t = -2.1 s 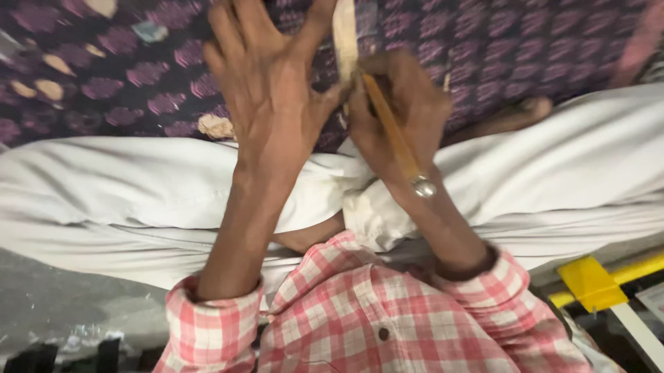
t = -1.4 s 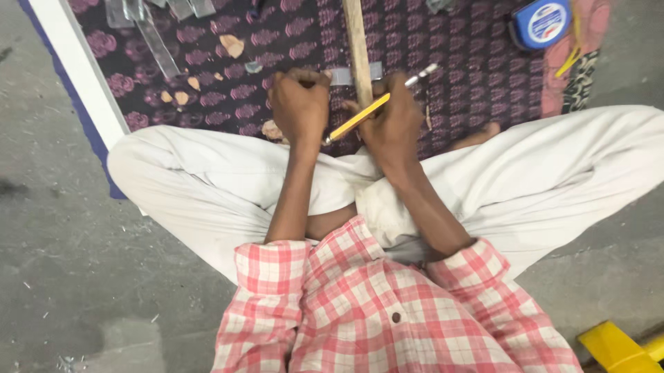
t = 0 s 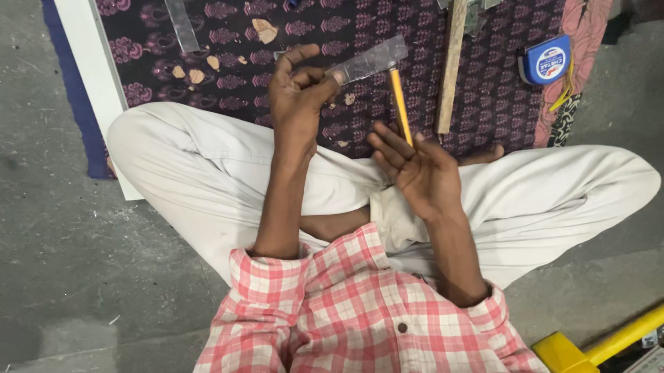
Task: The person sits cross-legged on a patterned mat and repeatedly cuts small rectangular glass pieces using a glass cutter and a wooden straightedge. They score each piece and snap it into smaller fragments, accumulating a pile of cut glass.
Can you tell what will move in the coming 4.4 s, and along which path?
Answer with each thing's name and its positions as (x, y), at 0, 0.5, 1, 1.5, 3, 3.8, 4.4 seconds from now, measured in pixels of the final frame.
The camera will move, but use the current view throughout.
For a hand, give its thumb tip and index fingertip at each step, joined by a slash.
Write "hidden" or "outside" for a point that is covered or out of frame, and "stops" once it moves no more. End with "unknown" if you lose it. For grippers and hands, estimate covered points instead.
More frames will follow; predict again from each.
yellow glass cutter: (400, 108) (397, 108) (390, 111) (380, 111) (373, 127) stops
clear glass strip: (367, 61) (362, 66) (370, 67) (360, 68) (343, 64) hidden hidden
left hand: (338, 76)/(317, 47) (342, 76)/(321, 47) (349, 78)/(326, 49) (348, 77)/(325, 47) (339, 71)/(319, 43) (357, 53)/(335, 32) (278, 40)/(265, 24)
right hand: (421, 136)/(390, 130) (417, 132)/(385, 126) (413, 131)/(397, 132) (402, 136)/(371, 132) (430, 35)/(434, 16) (384, 69)/(367, 79) outside

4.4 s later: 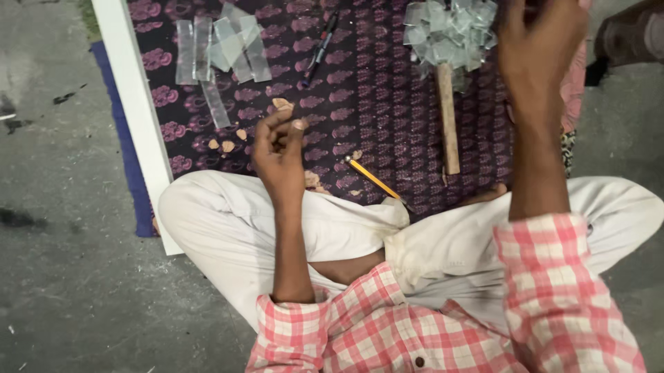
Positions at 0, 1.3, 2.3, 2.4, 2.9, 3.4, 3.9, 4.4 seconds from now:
yellow glass cutter: (378, 181) (448, 145) (379, 202) (379, 202) (379, 202) (379, 202) (407, 201) (436, 186)
wooden straightedge: (448, 117) (448, 117) (396, 140) (373, 146) (354, 145) stops
clear glass strip: (215, 103) (373, 130) (371, 138) (377, 137) stops
left hand: (298, 122)/(289, 111) (363, 147)/(349, 110) (350, 151)/(343, 127) (342, 150)/(342, 124) (353, 156)/(344, 118) (358, 158)/(345, 119) stops
right hand: outside/(513, 3) (447, 155)/(454, 150) (397, 152)/(405, 145) (373, 160)/(386, 153) (359, 160)/(367, 153) (360, 163)/(362, 151) (424, 194)/(419, 185) (414, 174)/(405, 167)

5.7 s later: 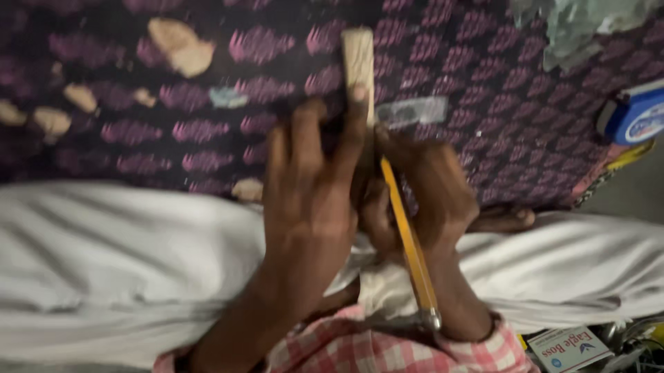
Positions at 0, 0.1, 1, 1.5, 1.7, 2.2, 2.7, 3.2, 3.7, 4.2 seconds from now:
yellow glass cutter: (407, 236) (405, 232) (421, 230) (402, 234) (401, 234) (437, 236) (452, 233) (432, 233) (419, 246) (465, 247)
wooden straightedge: (363, 116) (356, 111) (355, 117) (363, 112) (362, 115) (367, 119) (379, 113) (381, 114) (392, 101) (396, 119)
left hand: (348, 162)/(359, 97) (339, 163)/(354, 96) (341, 161)/(347, 102) (339, 157)/(355, 100) (338, 162)/(355, 102) (368, 161)/(361, 97) (373, 168)/(380, 91) (361, 157)/(378, 99) (376, 170)/(388, 92) (386, 171)/(401, 100)
right hand: (380, 172)/(388, 131) (376, 169)/(382, 128) (392, 178)/(393, 144) (379, 155)/(384, 126) (376, 159)/(386, 129) (413, 175)/(415, 151) (423, 172)/(425, 139) (406, 170)/(409, 131) (401, 191)/(411, 156) (443, 183)/(446, 155)

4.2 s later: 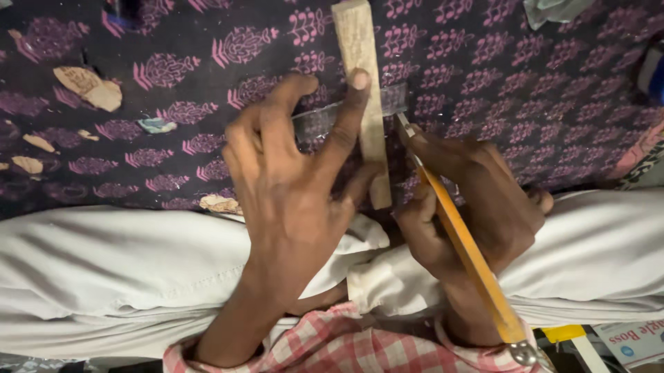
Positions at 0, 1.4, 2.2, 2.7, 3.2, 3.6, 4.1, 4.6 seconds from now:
yellow glass cutter: (464, 243) (433, 239) (601, 265) (518, 301) (362, 212) (367, 208) (388, 191) (387, 178)
wooden straightedge: (368, 106) (382, 97) (395, 141) (537, 248) (473, 314) stops
clear glass strip: (351, 114) (351, 114) (367, 141) (341, 156) (313, 168) (309, 161) (312, 160) (306, 158)
left hand: (370, 162)/(362, 86) (379, 147)/(377, 86) (321, 164)/(304, 144) (287, 177)/(265, 142) (244, 199)/(209, 136) (244, 189)/(209, 131) (245, 191)/(204, 130) (234, 192)/(193, 131)
right hand: (423, 176)/(424, 144) (398, 146)/(404, 120) (541, 208)/(527, 213) (523, 266)/(575, 262) (361, 234)/(364, 245) (367, 252)/(370, 210) (411, 240)/(398, 207) (414, 231)/(395, 201)

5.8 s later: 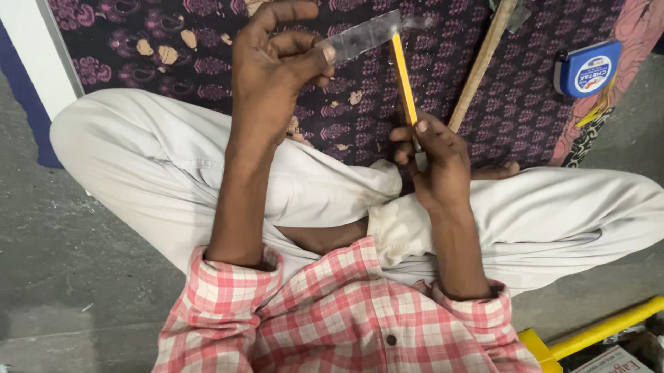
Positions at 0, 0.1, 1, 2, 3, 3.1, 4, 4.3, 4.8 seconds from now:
yellow glass cutter: (407, 91) (404, 94) (398, 91) (401, 97) (410, 92) (438, 74) (467, 59) (467, 54) (456, 47)
clear glass strip: (362, 37) (363, 37) (367, 25) (380, 11) hidden hidden hidden hidden hidden
left hand: (332, 47)/(314, 9) (334, 48)/(315, 11) (344, 33)/(310, 0) (369, 12)/(345, 21) (367, 11)/(358, 14) (383, 15)/(367, 9) (433, 17)/outside (441, 21)/(446, 4) outside
right hand: (424, 122)/(405, 111) (423, 123)/(403, 114) (418, 121)/(401, 114) (416, 125)/(399, 116) (435, 119)/(418, 109) (455, 112)/(437, 98) (544, 115)/(512, 93) (548, 115)/(515, 93) (522, 120)/(510, 96)

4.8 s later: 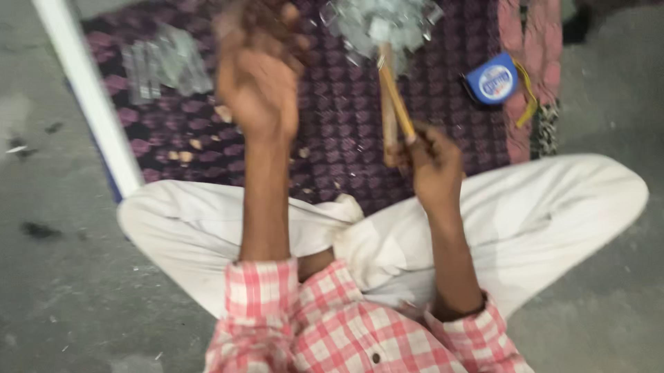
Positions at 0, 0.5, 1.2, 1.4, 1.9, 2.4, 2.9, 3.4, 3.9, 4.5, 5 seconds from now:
yellow glass cutter: (397, 104) (365, 141) (365, 141) (365, 141) (365, 141) (365, 141) (350, 133) (358, 127) (405, 119) (428, 92) (394, 108)
wooden straightedge: (388, 109) (388, 109) (388, 109) (388, 109) (388, 109) (388, 109) (388, 109) (388, 109) (388, 109) (396, 98) (326, 128)
clear glass strip: (149, 70) (149, 70) (149, 70) (149, 70) (149, 70) (149, 70) (156, 80) (188, 119) (335, 124) stops
left hand: (241, 27)/outside (173, 144)/(243, 94) (181, 186)/(261, 146) (179, 184)/(256, 139) (160, 105)/(163, 105) (174, 96)/(146, 96) (165, 99)/(149, 101) (178, 136)/(168, 129) (307, 142)/(284, 110) (291, 128)/(287, 120) (337, 153)/(311, 108)
right hand: (412, 133)/(404, 122) (334, 183)/(349, 160) (338, 194)/(348, 200) (335, 198)/(347, 202) (350, 136)/(346, 108) (344, 114)/(351, 121) (336, 122)/(343, 120) (355, 134)/(360, 124) (398, 117)/(402, 107) (390, 117)/(410, 108) (329, 149)/(326, 127)

